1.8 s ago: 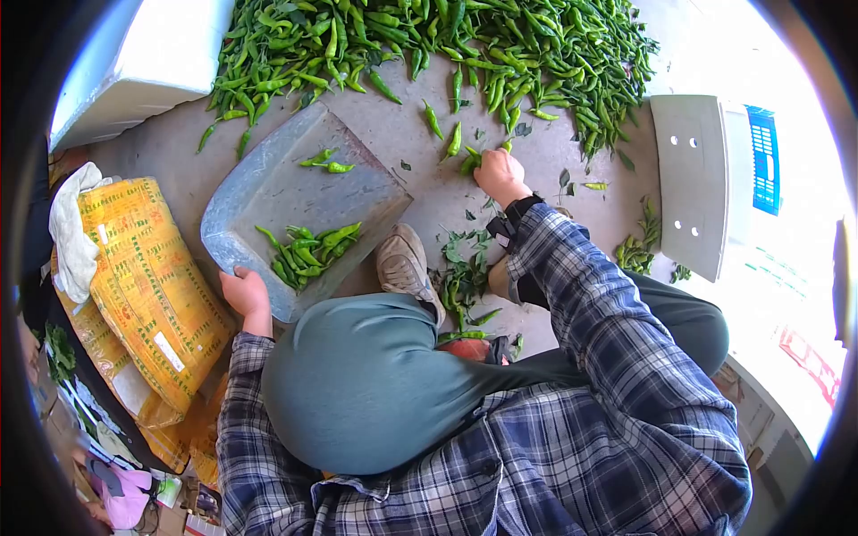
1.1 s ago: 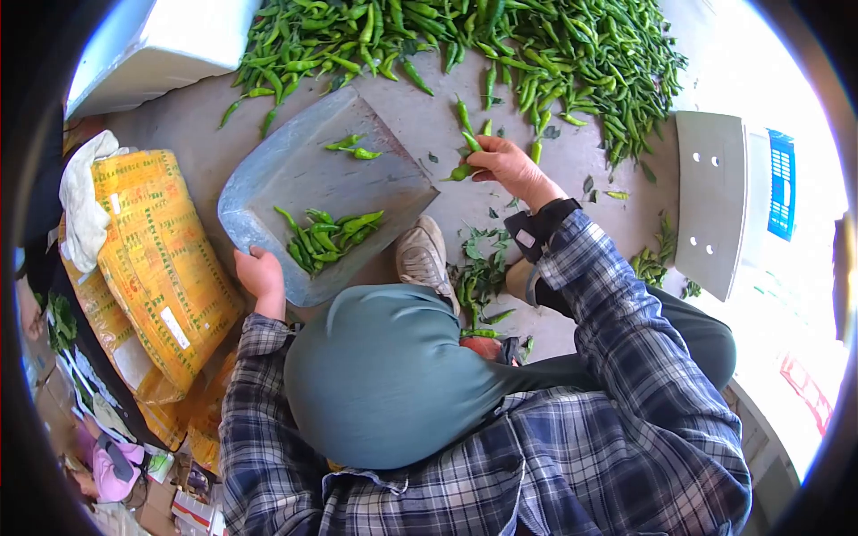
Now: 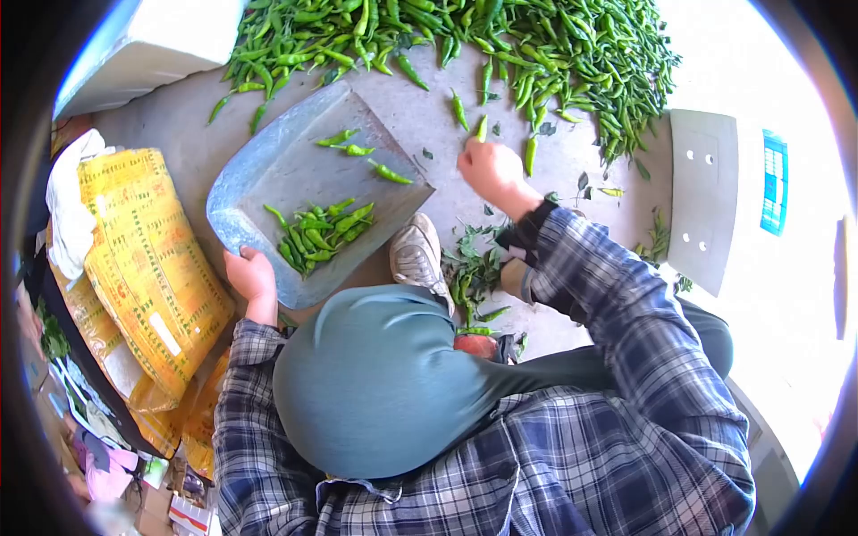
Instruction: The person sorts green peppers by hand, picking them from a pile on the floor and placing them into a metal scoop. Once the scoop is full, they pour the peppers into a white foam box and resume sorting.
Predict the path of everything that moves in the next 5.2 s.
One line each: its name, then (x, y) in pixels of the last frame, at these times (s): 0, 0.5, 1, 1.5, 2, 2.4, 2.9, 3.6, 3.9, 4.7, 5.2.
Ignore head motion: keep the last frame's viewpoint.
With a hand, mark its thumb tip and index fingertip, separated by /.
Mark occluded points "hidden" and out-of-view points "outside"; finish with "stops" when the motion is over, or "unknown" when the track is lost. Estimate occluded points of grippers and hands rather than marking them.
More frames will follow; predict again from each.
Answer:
right hand: (465, 155)/(475, 159) (478, 135)/(489, 127) (460, 113)/(470, 109) (420, 80)/(427, 79) (495, 63)/(507, 37) (491, 93)/(489, 86) (446, 136)/(448, 124) (430, 143)/(430, 135) (377, 163)/(391, 149) (502, 119)/(510, 111) (601, 114)/(588, 111)

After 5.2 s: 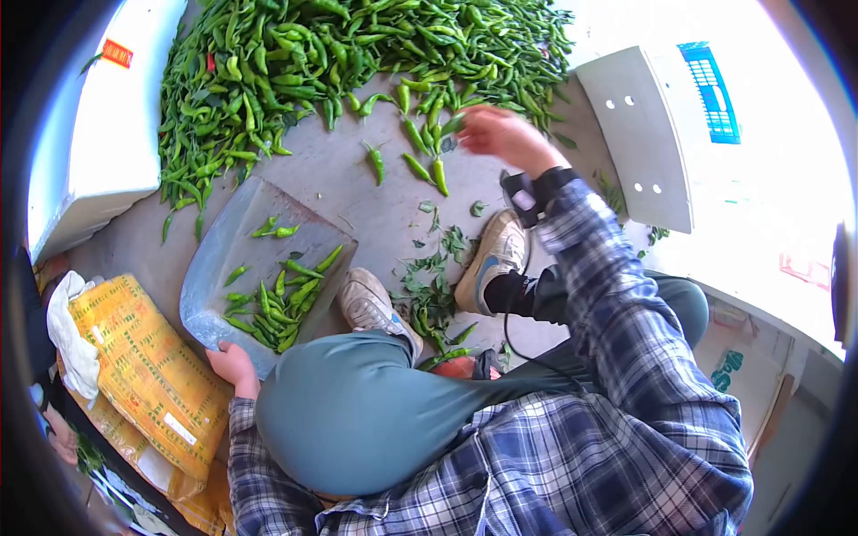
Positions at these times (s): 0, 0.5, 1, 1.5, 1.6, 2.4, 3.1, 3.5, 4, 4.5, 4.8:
green pepper: (377, 163) (377, 163) (377, 163) (371, 152) (337, 171) hidden hidden hidden hidden hidden hidden
right hand: (470, 115)/(460, 116) (599, 105)/(596, 102) (423, 171)/(433, 163) (364, 169)/(377, 164) (333, 193)/(344, 186) (388, 165)/(390, 154) (407, 92)/(410, 80) (398, 125)/(393, 113) (383, 160)/(401, 151) (383, 176)/(391, 160) (404, 170)/(403, 159)

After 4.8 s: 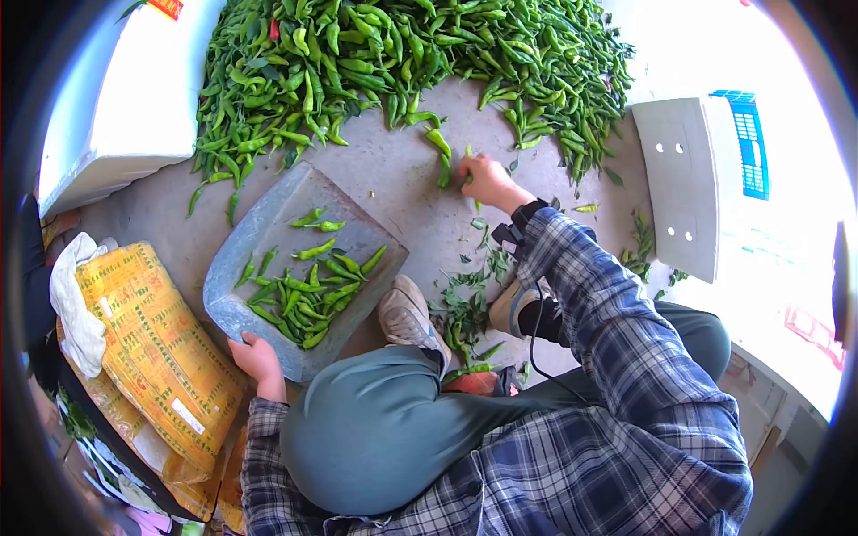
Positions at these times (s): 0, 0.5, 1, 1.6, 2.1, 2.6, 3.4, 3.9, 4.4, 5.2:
right hand: (465, 183)/(465, 172) (426, 127)/(424, 117) (380, 152)/(385, 139) (297, 204)/(293, 199) (449, 171)/(454, 158) (680, 116)/(687, 117) (393, 63)/(421, 31) (441, 150)/(417, 121) (389, 155)/(365, 136) (472, 127)/(466, 124)

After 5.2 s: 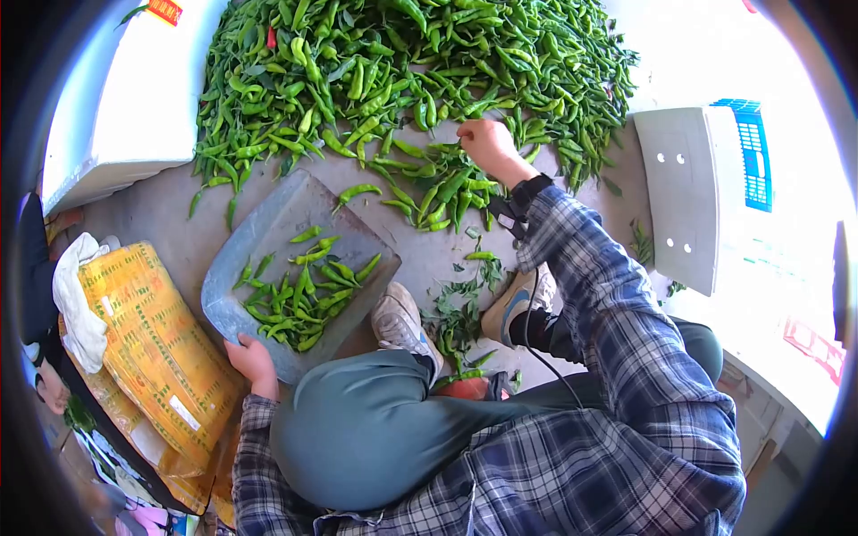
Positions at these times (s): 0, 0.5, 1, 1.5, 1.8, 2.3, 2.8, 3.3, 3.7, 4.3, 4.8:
bunch of green peppers: hidden hidden hidden hidden hidden hidden hidden hidden (418, 241) (410, 271) (412, 241)
left hand: (240, 334)/(230, 331) (239, 334)/(229, 330) (241, 331)/(229, 325) (394, 332)/(393, 295) (404, 332)/(408, 304) (413, 323)/(413, 298) (423, 305)/(420, 293) (417, 283)/(427, 282) (406, 261)/(411, 244) (407, 258)/(420, 258) (384, 239)/(403, 233)
right hand: (466, 137)/(461, 134) (466, 165)/(474, 161) (463, 195)/(464, 197) (418, 313)/(420, 315) (425, 297)/(431, 292) (429, 291)/(434, 286) (452, 220)/(442, 213) (455, 220)/(454, 206) (417, 262)/(415, 266) (477, 212)/(490, 217) (423, 252)/(422, 255)

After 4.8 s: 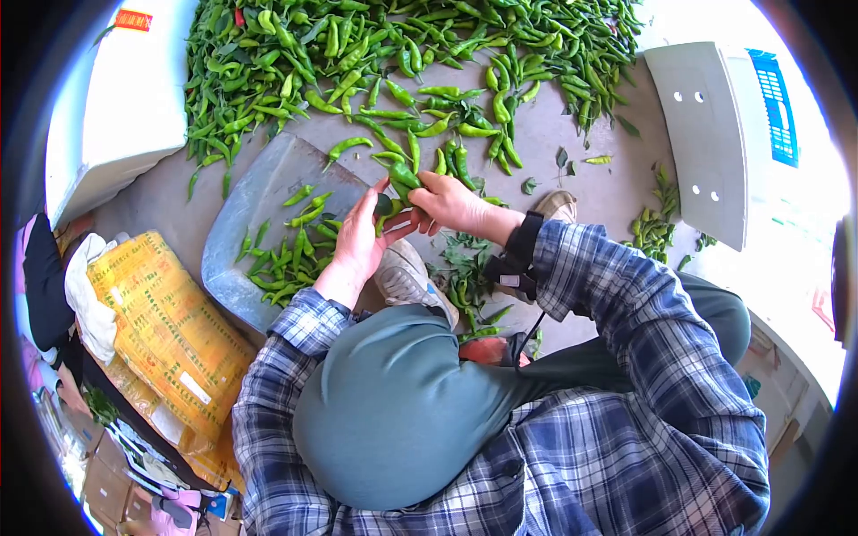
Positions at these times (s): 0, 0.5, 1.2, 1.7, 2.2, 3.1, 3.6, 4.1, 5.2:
bunch of green peppers: (399, 188) (368, 197) (339, 182) (357, 186) (347, 179) (341, 163) (341, 164) (338, 181) (361, 237)
left hand: (368, 188)/(392, 181) (384, 185)/(396, 188) (340, 169)/(361, 154) (369, 171)/(377, 167) (353, 159)/(360, 161) (347, 142)/(350, 139) (340, 149)/(348, 138) (333, 162)/(341, 155) (354, 211)/(360, 198)
right hand: (411, 197)/(413, 202) (378, 224)/(390, 204) (437, 167)/(436, 170) (434, 104)/(438, 91) (389, 103)/(396, 100) (400, 87)/(399, 79) (337, 98)/(338, 87) (368, 83)/(365, 65) (503, 191)/(502, 190)

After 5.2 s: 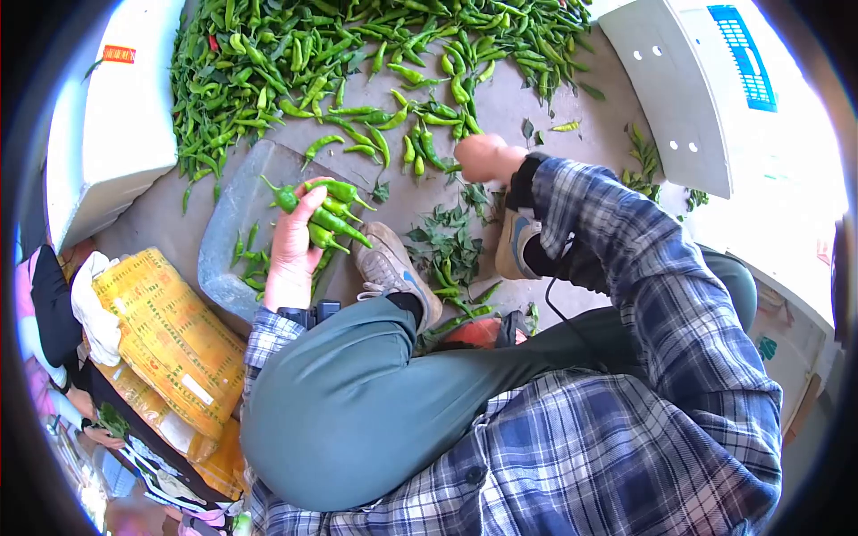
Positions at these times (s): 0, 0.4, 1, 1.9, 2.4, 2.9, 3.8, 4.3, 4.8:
metal scoop: (261, 230) (261, 230) (261, 230) (261, 230) (261, 230) (275, 227) (286, 240) stops
bunch of green peppers: (330, 214) (326, 155) (519, 11) (691, 69) hidden hidden hidden hidden hidden
left hand: (320, 190)/(327, 180) (339, 136)/(346, 139) (526, 0)/outside (701, 34)/outside (138, 256)/(144, 244) (238, 311)/(227, 310) (241, 298)/(234, 296) stops
right hand: (469, 165)/(469, 165) (324, 151)/(330, 123) outside (719, 63)/(704, 50) (765, 83)/(755, 77) (449, 125)/(449, 128) (324, 182)/(322, 163) (313, 148)/(303, 143) (335, 121)/(337, 108)

